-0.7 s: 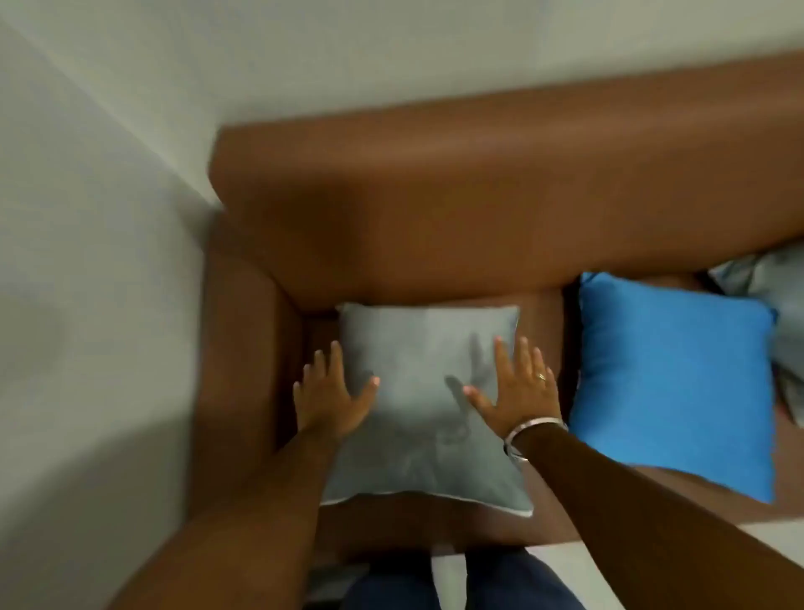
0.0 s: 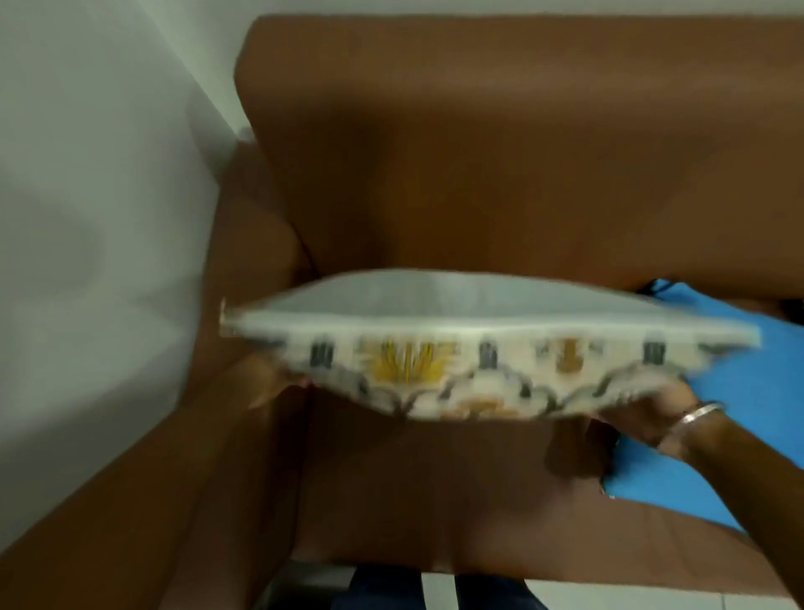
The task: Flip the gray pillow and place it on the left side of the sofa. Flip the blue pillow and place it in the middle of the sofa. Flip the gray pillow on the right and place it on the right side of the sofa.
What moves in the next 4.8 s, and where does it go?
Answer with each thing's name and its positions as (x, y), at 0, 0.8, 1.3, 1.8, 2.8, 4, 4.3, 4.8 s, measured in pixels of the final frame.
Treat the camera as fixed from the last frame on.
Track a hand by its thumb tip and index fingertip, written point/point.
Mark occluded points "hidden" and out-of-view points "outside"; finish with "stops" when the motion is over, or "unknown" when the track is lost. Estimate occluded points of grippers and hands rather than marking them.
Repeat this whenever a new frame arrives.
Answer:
gray pillow with cream floral front: (484, 342) (456, 307) (455, 309) (515, 315) stops
blue pillow with fan-patterned front: (722, 396) (722, 396) (722, 396) (704, 408) (697, 316) (721, 319) stops
left hand: (317, 315)/(338, 339) (433, 328)/(442, 283) (395, 249)/(372, 196) (683, 378)/(636, 340) (628, 293)/(622, 329) outside outside outside
right hand: (619, 332)/(579, 345) (455, 364)/(438, 321) (554, 255)/(585, 210) outside outside/(803, 318) outside outside outside

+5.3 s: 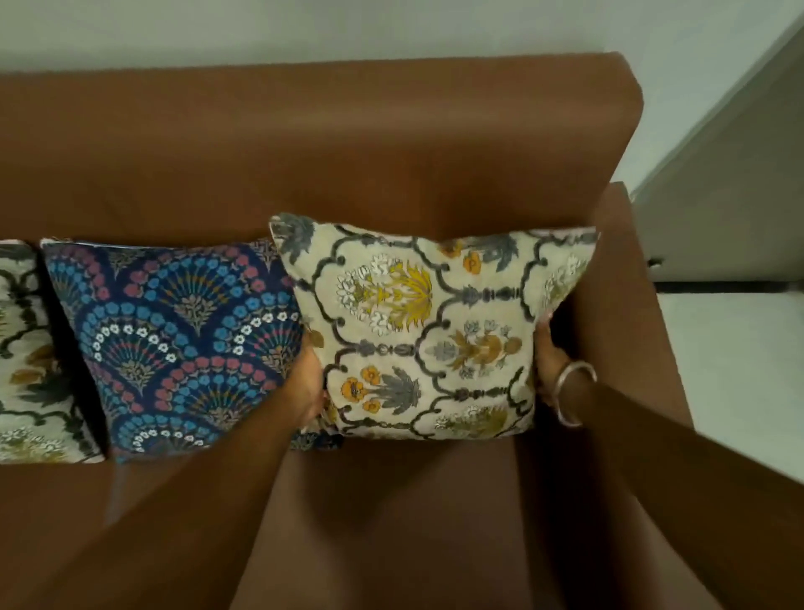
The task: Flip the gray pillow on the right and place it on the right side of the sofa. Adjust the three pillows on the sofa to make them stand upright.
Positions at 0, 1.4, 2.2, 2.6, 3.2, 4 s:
blue pillow with fan-patterned front: (188, 346) (188, 346) (188, 346) (188, 346) (129, 346) (41, 290)
gray pillow with cream floral front: (427, 330) (441, 342) (461, 298) (482, 297) stops
left hand: (319, 320)/(356, 331) (363, 324)/(331, 285) (399, 267)/(384, 232) (145, 325)/(126, 293) (12, 309)/(93, 315) outside
right hand: (542, 306)/(527, 348) (476, 286)/(505, 238) (495, 291)/(531, 257) (320, 332)/(351, 291) (184, 335)/(244, 318) outside

